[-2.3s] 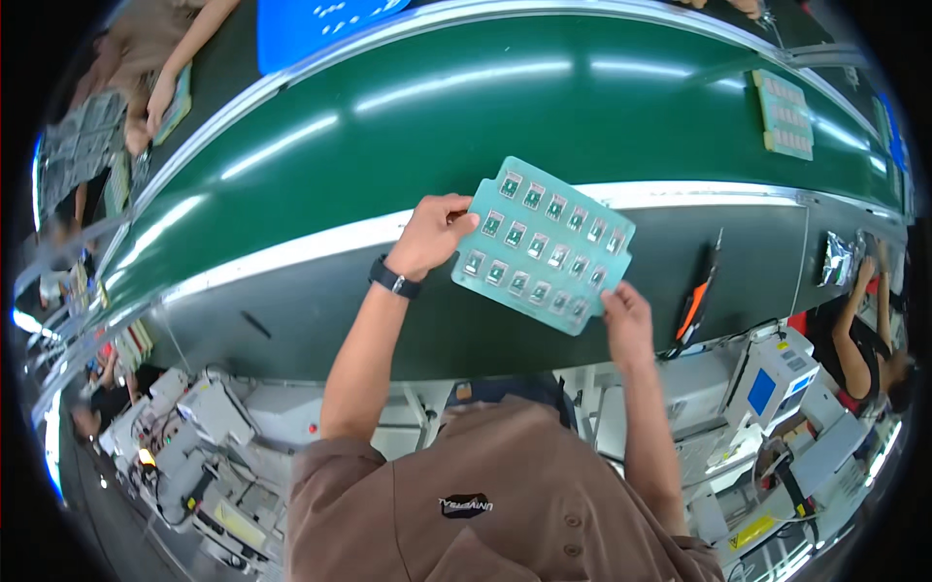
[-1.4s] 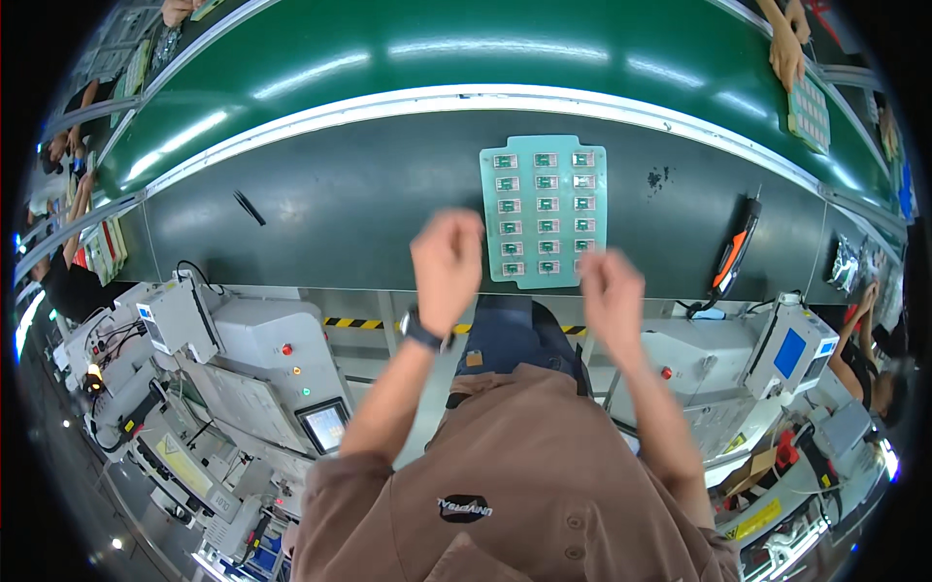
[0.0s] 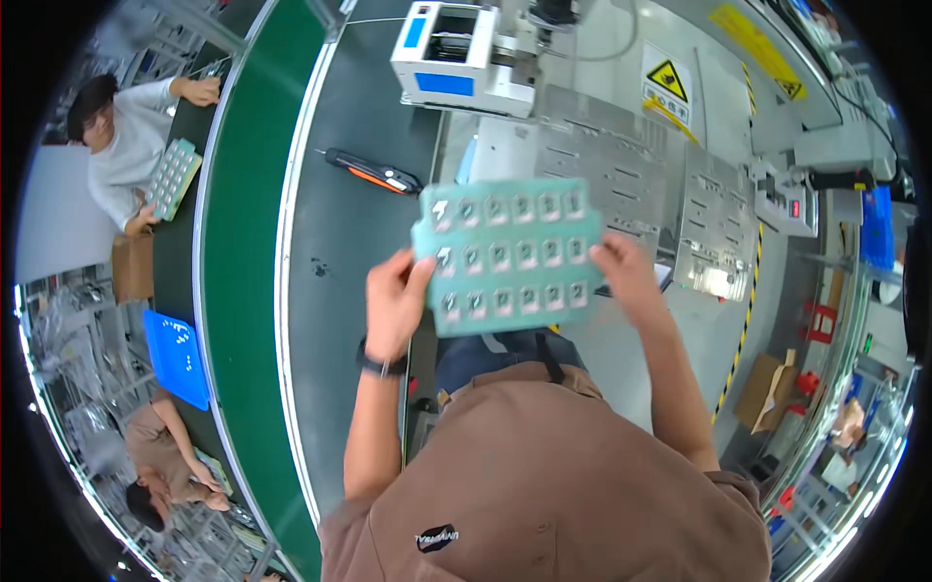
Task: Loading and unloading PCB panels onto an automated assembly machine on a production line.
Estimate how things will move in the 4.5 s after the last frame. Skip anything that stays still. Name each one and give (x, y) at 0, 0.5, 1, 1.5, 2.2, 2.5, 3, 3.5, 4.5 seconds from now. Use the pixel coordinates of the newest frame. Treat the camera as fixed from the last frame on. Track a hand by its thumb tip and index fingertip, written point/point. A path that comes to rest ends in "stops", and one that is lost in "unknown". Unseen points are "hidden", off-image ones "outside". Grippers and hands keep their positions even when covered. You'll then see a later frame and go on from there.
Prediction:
green PCB carrier tray: (510, 255) (623, 161) (620, 152) (624, 149) (662, 130) stops
left hand: (430, 264)/(428, 265) (552, 148)/(534, 163) (547, 155)/(539, 165) (527, 154)/(520, 153) (365, 269)/(328, 297) (382, 270)/(328, 299) stops
right hand: (595, 249)/(587, 248) (673, 194)/(662, 194) (666, 196)/(656, 196) (673, 202)/(668, 202) (557, 300)/(573, 264) (558, 291)/(575, 258) (566, 302)/(572, 273) (584, 333)/(585, 329) (606, 366)/(606, 369)

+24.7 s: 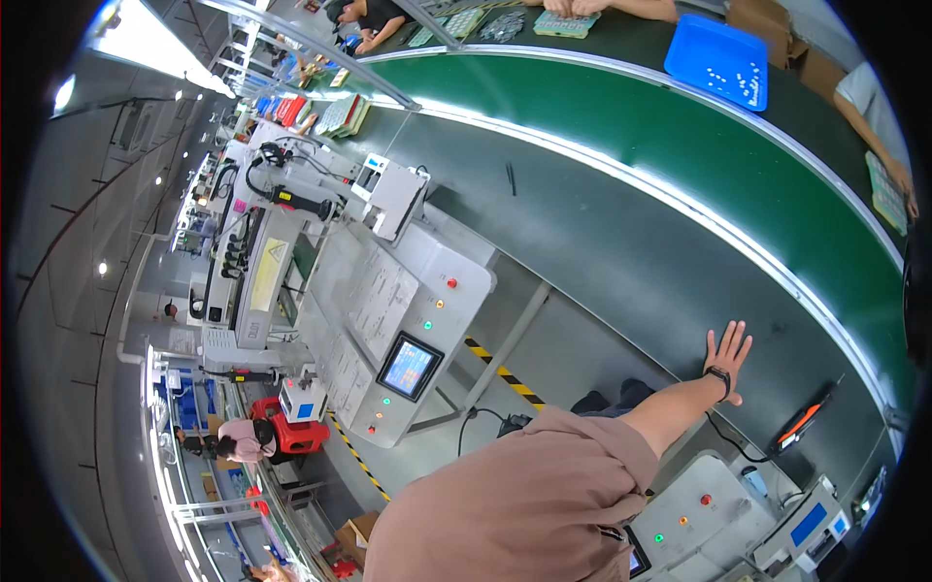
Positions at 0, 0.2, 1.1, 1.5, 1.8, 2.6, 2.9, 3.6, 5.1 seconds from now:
right hand: (640, 415)/(663, 394) (622, 423)/(644, 412) (548, 487)/(544, 487) (540, 481)/(537, 478) (536, 478)/(534, 475) (534, 476)/(533, 471) (534, 478)/(533, 474) (534, 479)/(533, 474) (546, 510)/(543, 507)

